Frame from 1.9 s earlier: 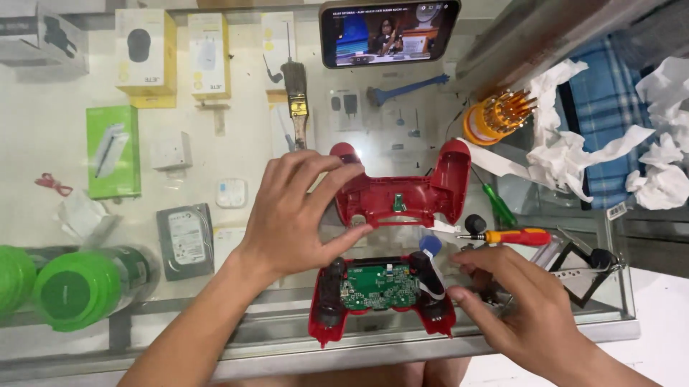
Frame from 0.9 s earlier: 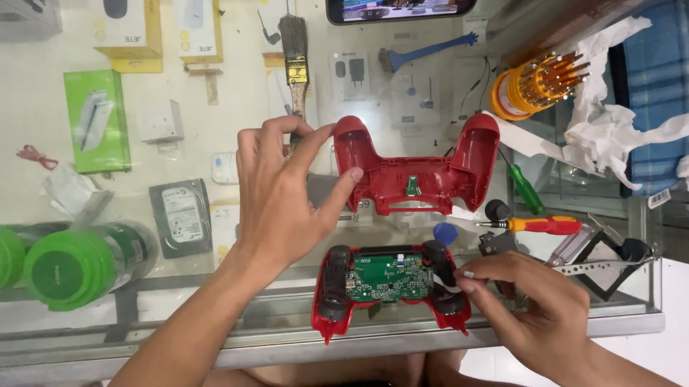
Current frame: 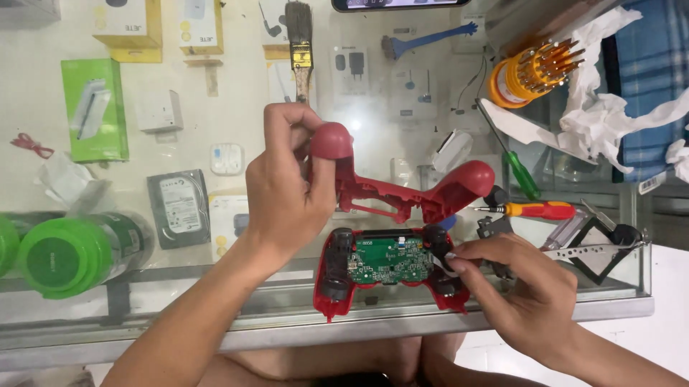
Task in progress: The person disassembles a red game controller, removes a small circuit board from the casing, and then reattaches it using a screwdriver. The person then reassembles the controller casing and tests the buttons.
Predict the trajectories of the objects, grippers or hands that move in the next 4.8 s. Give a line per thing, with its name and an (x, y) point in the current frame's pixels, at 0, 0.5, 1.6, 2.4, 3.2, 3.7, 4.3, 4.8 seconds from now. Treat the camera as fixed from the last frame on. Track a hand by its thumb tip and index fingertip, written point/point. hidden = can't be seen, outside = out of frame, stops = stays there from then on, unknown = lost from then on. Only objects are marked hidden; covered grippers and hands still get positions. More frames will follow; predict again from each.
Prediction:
red controller back shell: (396, 193) (379, 188) (379, 200) (377, 173) (397, 179) (398, 176) (371, 168) (345, 178)
small green circuit board: (392, 184) (377, 193) (381, 205) (384, 183) (404, 203) (410, 188) (385, 179) (363, 184)
perforated metal tweezers: (585, 252) (585, 252) (585, 252) (585, 252) (570, 227) (576, 174) stops
left hand: (325, 141)/(315, 131) (302, 147)/(321, 136) (300, 173)/(311, 149) (329, 182)/(301, 133) (341, 184)/(319, 172) (340, 164)/(325, 168) (351, 212)/(361, 139) (330, 230)/(339, 162)
right hand: (458, 263)/(463, 256) (459, 253)/(462, 248) (496, 315)/(495, 304) (497, 317)/(495, 310) (532, 219)/(540, 198) (589, 253)/(590, 236) (589, 234)/(588, 231) (576, 240)/(583, 224)

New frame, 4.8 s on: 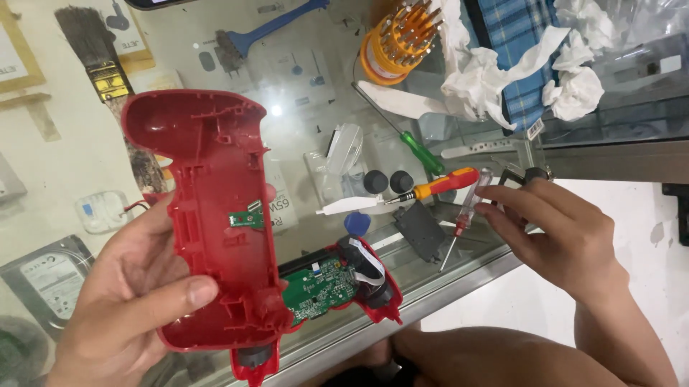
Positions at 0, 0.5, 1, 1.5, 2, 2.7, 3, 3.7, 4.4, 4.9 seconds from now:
red controller back shell: (221, 220) (230, 210) (219, 209) (218, 223) (225, 229) (238, 221) (236, 223) (231, 219) (217, 218) (225, 219)
small green circuit board: (248, 218) (249, 204) (244, 205) (232, 231) (235, 236) (250, 229) (245, 229) (236, 232) (226, 235) (233, 233)
screwdriver with clear and red handle: (468, 209) (468, 209) (493, 256) (413, 255) (366, 237) (364, 234) (355, 231) (342, 234) (346, 233) (347, 236)
left hand: (215, 294)/(209, 201) (170, 253)/(234, 170) (181, 253)/(229, 170) (169, 289)/(244, 167) (187, 291)/(258, 186) (199, 284)/(257, 182) (206, 281)/(257, 185) (210, 273)/(247, 177) (190, 281)/(237, 175) (197, 281)/(242, 180)
right hand: (481, 210)/(483, 193) (477, 223)/(459, 214) (494, 275)/(482, 245) (412, 282)/(392, 248) (369, 277)/(345, 244) (372, 273)/(343, 237) (373, 264)/(337, 241) (328, 266)/(350, 237) (342, 253)/(362, 235) (353, 268)/(351, 242)

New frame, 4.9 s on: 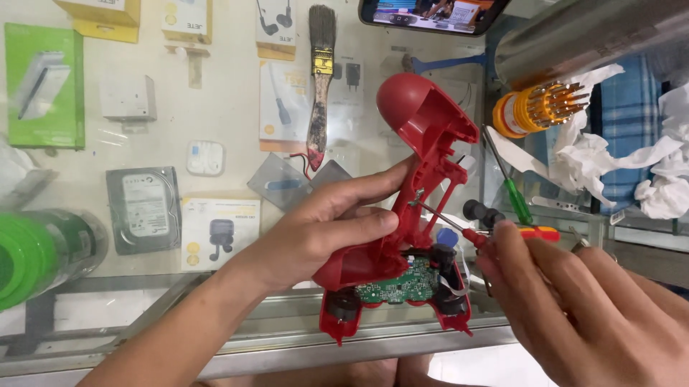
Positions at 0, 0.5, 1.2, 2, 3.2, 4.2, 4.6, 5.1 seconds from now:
red controller back shell: (416, 187) (410, 181) (412, 182) (410, 180) (380, 152) (387, 154) (390, 156) (411, 175)
small green circuit board: (417, 199) (412, 191) (415, 192) (412, 192) (386, 162) (391, 164) (393, 165) (413, 189)
screwdriver with clear and red handle: (477, 239) (501, 244) (500, 245) (474, 228) (457, 209) (462, 207) (464, 206) (478, 226)
left hand: (395, 221)/(423, 166) (393, 214)/(424, 158) (394, 215)/(421, 159) (394, 215)/(422, 158) (362, 182)/(382, 117) (365, 186)/(386, 120) (370, 191)/(388, 122) (385, 214)/(405, 149)
right hand: (494, 259)/(498, 239) (474, 308)/(495, 232) (506, 241)/(493, 234) (471, 246)/(491, 225) (458, 219)/(460, 204) (463, 237)/(425, 201) (498, 221)/(480, 199) (425, 216)/(443, 189)

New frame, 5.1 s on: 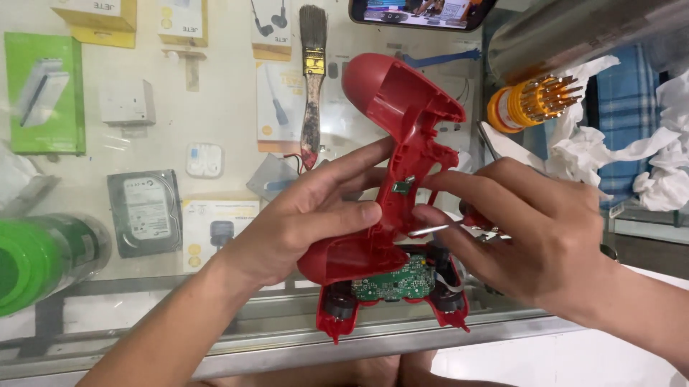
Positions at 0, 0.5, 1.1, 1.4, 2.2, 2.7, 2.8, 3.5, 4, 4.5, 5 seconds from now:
red controller back shell: (401, 172) (395, 172) (388, 176) (376, 176) (339, 156) (338, 157) (339, 155) (312, 212) stops
small green circuit board: (404, 186) (408, 185) (429, 183) (441, 182) (440, 232) (441, 229) (436, 231) (368, 182) (309, 140) (255, 76) (224, 64)
screwdriver with clear and red handle: (469, 221) (450, 219) (467, 206) (510, 191) (490, 209) (478, 208) (472, 209) (513, 168) (499, 272) (499, 263) (519, 270)
paintbrush with red-tipped wooden handle: (312, 84) (312, 84) (312, 84) (312, 84) (312, 84) (312, 84) (312, 84) (312, 84) (312, 84) (312, 84) (307, 46)
left hand: (375, 211)/(397, 145) (381, 215)/(401, 143) (380, 212)/(404, 141) (372, 196)/(391, 146) (341, 163)/(355, 133) (332, 150)/(317, 145) (341, 151)/(310, 134) (368, 197)/(374, 195) (315, 140)/(309, 122) (253, 76)/(259, 71) (219, 68)/(229, 60)
right hand: (417, 212)/(434, 185) (407, 195)/(424, 174) (440, 173)/(433, 168) (459, 178)/(454, 190) (458, 235)/(452, 243) (455, 233)/(460, 245) (450, 234)/(457, 245) (495, 198)/(470, 180) (514, 287)/(509, 270) (506, 252)/(505, 231) (300, 124)/(277, 120)

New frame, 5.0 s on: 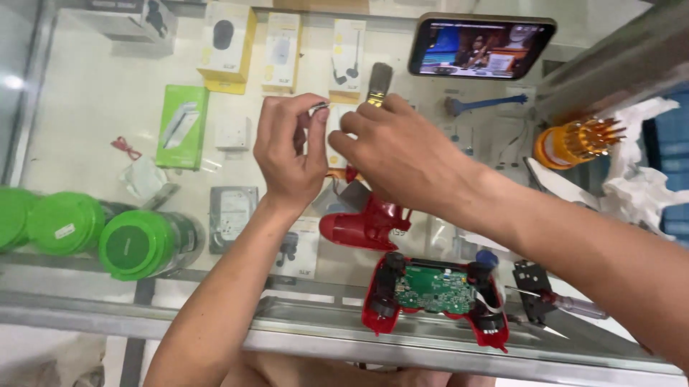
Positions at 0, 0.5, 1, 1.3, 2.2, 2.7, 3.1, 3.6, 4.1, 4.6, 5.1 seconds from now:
small green circuit board: (320, 106) (319, 111) (342, 124) (348, 130) (382, 158) (402, 175) (408, 182) (401, 173) (346, 145) (405, 199) (417, 206)
paintbrush with red-tipped wooden handle: (377, 95) (392, 94) (446, 136) (481, 89) (517, 146) (532, 160) (526, 160) (529, 154) (353, 120) (296, 155) (296, 155)
left hand: (316, 109)/(323, 104) (315, 112)/(323, 101) (335, 117)/(343, 112) (334, 124)/(345, 118) (381, 164)/(388, 163) (391, 168)/(390, 178) (388, 173)/(398, 191) (390, 166)/(390, 175) (345, 144)/(333, 144) (396, 181)/(399, 192) (404, 198)/(412, 198)
right hand: (366, 151)/(349, 147) (368, 134)/(360, 131) (540, 163)/(551, 142) (566, 123)/(558, 124) (586, 138)/(593, 113) (575, 170)/(582, 148) (582, 150)/(588, 137) (585, 139)/(596, 117) (400, 112)/(392, 90) (495, 226)/(491, 208) (555, 263)/(555, 241)

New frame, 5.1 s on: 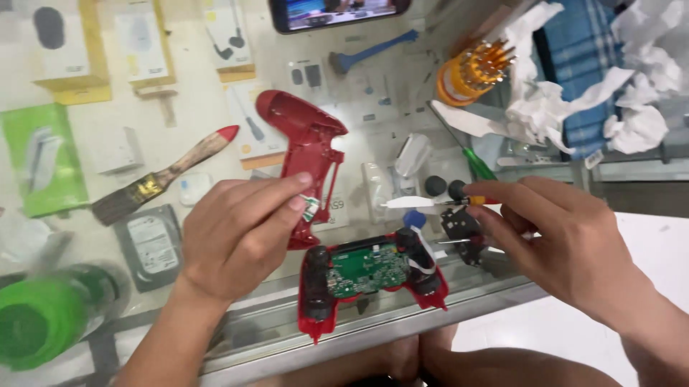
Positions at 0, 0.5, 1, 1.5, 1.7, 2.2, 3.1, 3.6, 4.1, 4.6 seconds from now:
small green circuit board: (309, 207) (317, 209) (326, 210) (336, 211) (345, 219) (342, 228) (325, 218) (323, 216) (333, 218) (368, 241)
left hand: (294, 200)/(298, 202) (318, 192)/(326, 191) (322, 195)/(327, 194) (317, 204)/(325, 200) (324, 217)/(334, 205) (327, 219)/(341, 208) (318, 199)/(320, 205) (310, 201)/(316, 205) (315, 211)/(330, 202) (354, 228)/(364, 226)
right hand: (473, 217)/(469, 194) (469, 244)/(468, 209) (465, 251)/(459, 221) (387, 241)/(378, 218) (374, 240)/(368, 206) (366, 245)/(363, 216) (360, 82)/(350, 13) (350, 78)/(346, 14) (376, 217)/(374, 188) (388, 241)/(404, 220)

